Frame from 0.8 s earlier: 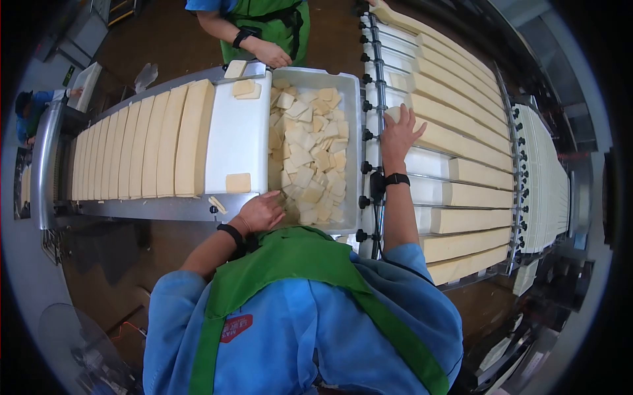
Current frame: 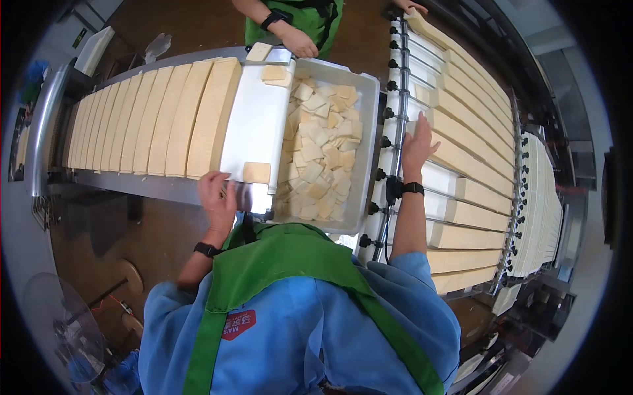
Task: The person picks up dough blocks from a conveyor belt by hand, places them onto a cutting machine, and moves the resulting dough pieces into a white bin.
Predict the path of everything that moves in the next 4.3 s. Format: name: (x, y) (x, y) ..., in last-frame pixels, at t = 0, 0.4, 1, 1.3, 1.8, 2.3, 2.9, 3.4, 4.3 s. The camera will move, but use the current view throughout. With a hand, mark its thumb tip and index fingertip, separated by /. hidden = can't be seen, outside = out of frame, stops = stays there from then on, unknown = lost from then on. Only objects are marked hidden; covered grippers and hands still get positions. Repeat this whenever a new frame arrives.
long pale dough block: (214, 118) (214, 118) (213, 116) (228, 118) (275, 117) (423, 172) (440, 175) (444, 178) (444, 178)
left hand: (233, 183)/(227, 177) (210, 178)/(186, 172) (221, 169)/(191, 157) (230, 165)/(201, 149) (242, 160)/(224, 134) (392, 180)/(409, 148) (399, 158)/(406, 144) (247, 156)/(243, 140) (178, 160)/(153, 151)
right hand: (408, 134)/(420, 113) (388, 120)/(404, 103) (226, 76)/(232, 63) (245, 82)/(259, 67) (300, 102)/(323, 90) (444, 173)/(453, 176) (400, 165)/(421, 154) (389, 144)/(412, 129) (184, 82)/(192, 69)

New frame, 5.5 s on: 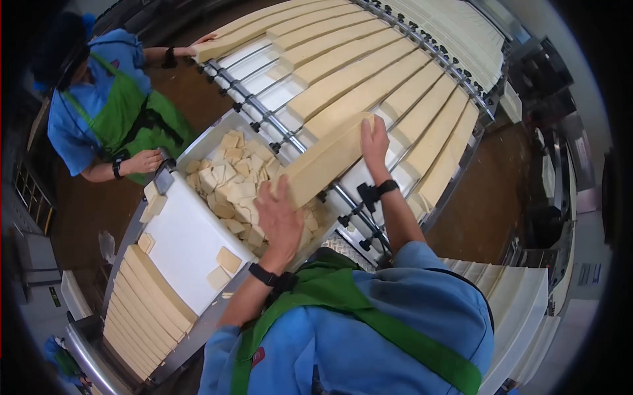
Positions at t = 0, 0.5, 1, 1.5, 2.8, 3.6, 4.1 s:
long pale dough block: (326, 160) (358, 135) stops
long pale dough block: (160, 289) (160, 289) (160, 289) (161, 284) (194, 254) (363, 180) (379, 166)
left hand: (298, 210)/(281, 177) (324, 161)/(312, 144) (250, 221)/(235, 208) (190, 315)/(177, 326) (200, 293)/(176, 291) (349, 204)/(333, 180) (332, 205)/(337, 176)
right hand: (361, 121)/(368, 115) (340, 148)/(350, 127) (326, 169)/(329, 140) (146, 263)/(136, 253) (189, 235)/(192, 211) (382, 145)/(397, 138) (348, 200)/(351, 171)

